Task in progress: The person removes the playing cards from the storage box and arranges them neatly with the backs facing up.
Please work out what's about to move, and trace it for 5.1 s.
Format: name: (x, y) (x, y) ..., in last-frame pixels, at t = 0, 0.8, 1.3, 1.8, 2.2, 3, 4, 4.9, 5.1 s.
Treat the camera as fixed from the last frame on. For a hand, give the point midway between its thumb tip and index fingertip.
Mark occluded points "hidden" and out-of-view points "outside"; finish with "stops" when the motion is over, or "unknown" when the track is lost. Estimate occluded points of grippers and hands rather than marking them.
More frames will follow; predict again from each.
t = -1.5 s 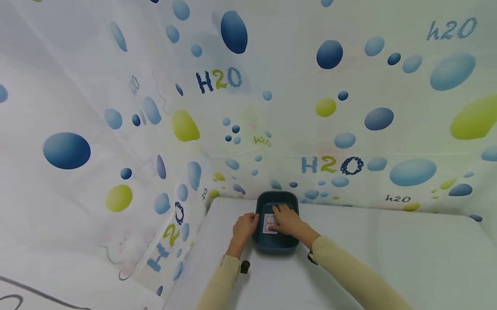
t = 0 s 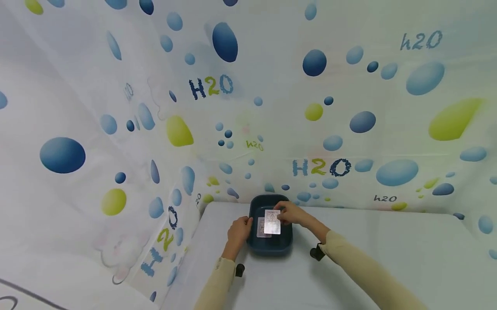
red-backed playing card: (273, 221) (311, 230) (312, 234) stops
red-backed playing card: (262, 227) (262, 227) (262, 227) (262, 227) (262, 227) (262, 227) (263, 225) (277, 222) (283, 222)
right hand: (270, 214) (306, 222) (307, 228) (306, 228) (288, 211) (252, 219) (257, 219) (272, 215) (277, 215)

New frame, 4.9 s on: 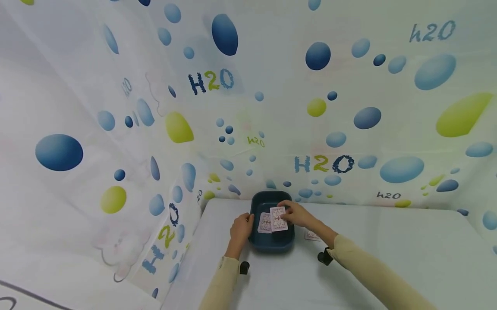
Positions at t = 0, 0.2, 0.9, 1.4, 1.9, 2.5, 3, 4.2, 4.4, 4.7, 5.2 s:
red-backed playing card: (279, 219) (285, 219) (312, 223) (331, 230) (331, 231) stops
right hand: (274, 212) (279, 211) (306, 216) (325, 223) (325, 226) (323, 220) (299, 210) (262, 220) (262, 220) (261, 219) (261, 212)

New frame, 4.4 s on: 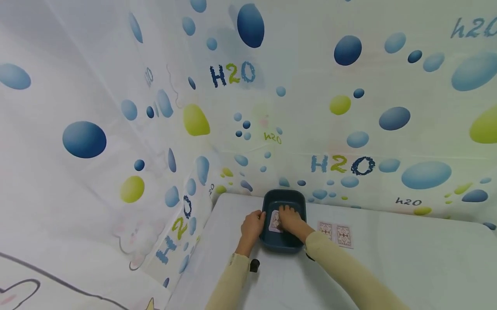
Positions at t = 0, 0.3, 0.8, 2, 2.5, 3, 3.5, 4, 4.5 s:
red-backed playing card: (275, 221) (275, 219) (277, 215) (347, 229) (366, 238) stops
right hand: (273, 218) (272, 217) (274, 210) (339, 222) (356, 230) (355, 231) (344, 217) (309, 207) (279, 206)

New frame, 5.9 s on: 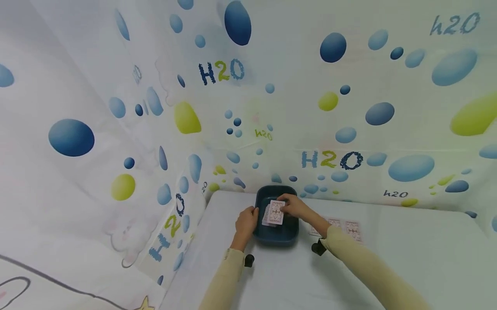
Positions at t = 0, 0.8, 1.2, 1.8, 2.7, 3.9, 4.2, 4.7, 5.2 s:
red-backed playing card: (276, 212) (332, 219) (356, 229) (374, 233) stops
red-backed playing card: (267, 217) (267, 217) (267, 217) (267, 217) (267, 217) (267, 217) (269, 216) (269, 214) (273, 209)
right hand: (273, 205) (327, 211) (350, 219) (367, 225) (361, 220) (275, 202) (266, 211) (267, 212) (269, 203)

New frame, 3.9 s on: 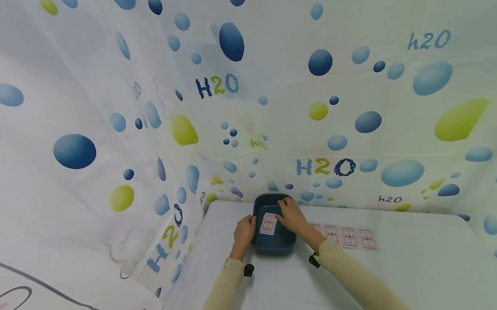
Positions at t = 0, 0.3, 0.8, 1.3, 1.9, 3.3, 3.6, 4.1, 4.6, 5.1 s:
red-backed playing card: (269, 224) (267, 223) (267, 221) (270, 216) (304, 219) (389, 239) stops
right hand: (272, 209) (264, 218) (264, 219) (267, 210) (299, 210) (381, 229) (380, 231) (381, 228) (362, 221) (330, 213)

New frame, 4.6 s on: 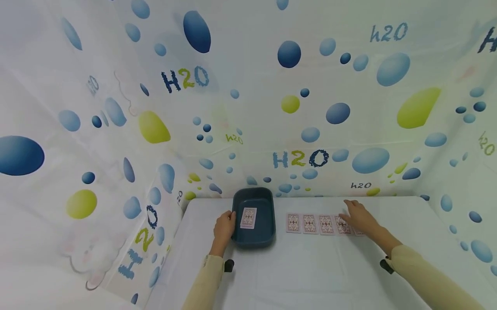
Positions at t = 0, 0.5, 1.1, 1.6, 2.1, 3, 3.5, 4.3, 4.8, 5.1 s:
red-backed playing card: (248, 218) (248, 218) (248, 218) (245, 218) (245, 216) (257, 212) (286, 211) (330, 212) (355, 221) (372, 224)
right hand: (336, 209) (307, 204) (269, 199) (243, 211) (243, 214) (254, 206) (281, 204) (325, 205) (350, 214) (367, 216)

